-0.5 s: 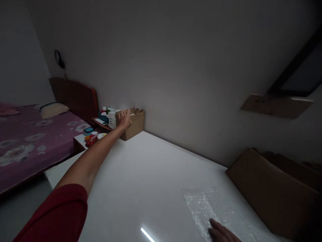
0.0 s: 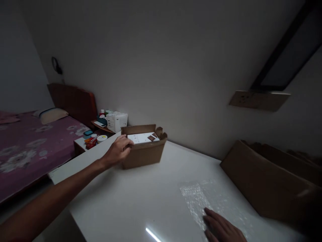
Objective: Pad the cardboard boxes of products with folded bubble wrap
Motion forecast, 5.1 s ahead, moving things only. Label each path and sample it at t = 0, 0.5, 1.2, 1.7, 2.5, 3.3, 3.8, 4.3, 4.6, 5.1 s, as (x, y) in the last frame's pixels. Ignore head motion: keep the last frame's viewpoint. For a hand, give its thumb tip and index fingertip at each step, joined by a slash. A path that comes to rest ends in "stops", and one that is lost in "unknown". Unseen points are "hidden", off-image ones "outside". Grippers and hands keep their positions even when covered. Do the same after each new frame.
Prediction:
open cardboard box with white product package: (143, 148) (160, 194) (192, 174) stops
left hand: (129, 146)/(134, 147) (118, 196)/(111, 171) (169, 179)/(163, 167) (164, 189)/(158, 173) outside outside outside outside outside outside

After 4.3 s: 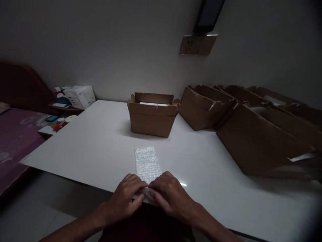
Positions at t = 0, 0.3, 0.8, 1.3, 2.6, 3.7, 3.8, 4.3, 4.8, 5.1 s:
open cardboard box with white product package: (153, 116) (153, 116) (153, 116) (153, 116) (153, 116) (153, 116) (153, 116) (153, 116) (175, 121) (153, 128)
clear bubble wrap sheet: (147, 171) (144, 166) (141, 163) (143, 162) (154, 88) (138, 104) (138, 105) (138, 103) hidden hidden
left hand: (139, 194)/(150, 188) (136, 177)/(141, 173) (137, 183)/(140, 170) (137, 170)/(135, 159) (133, 119)/(136, 116) (133, 117)/(136, 112) (133, 117)/(136, 112) (132, 117)/(127, 108) (149, 123)/(147, 113) (131, 130)/(126, 120)
right hand: (156, 192)/(152, 191) (156, 179)/(153, 164) (154, 179)/(146, 179) (154, 175)/(148, 172) (163, 97)/(161, 94) (144, 100)/(142, 103) (145, 99)/(143, 103) (185, 106)/(186, 99) (185, 134)/(186, 132) (173, 145)/(172, 136)

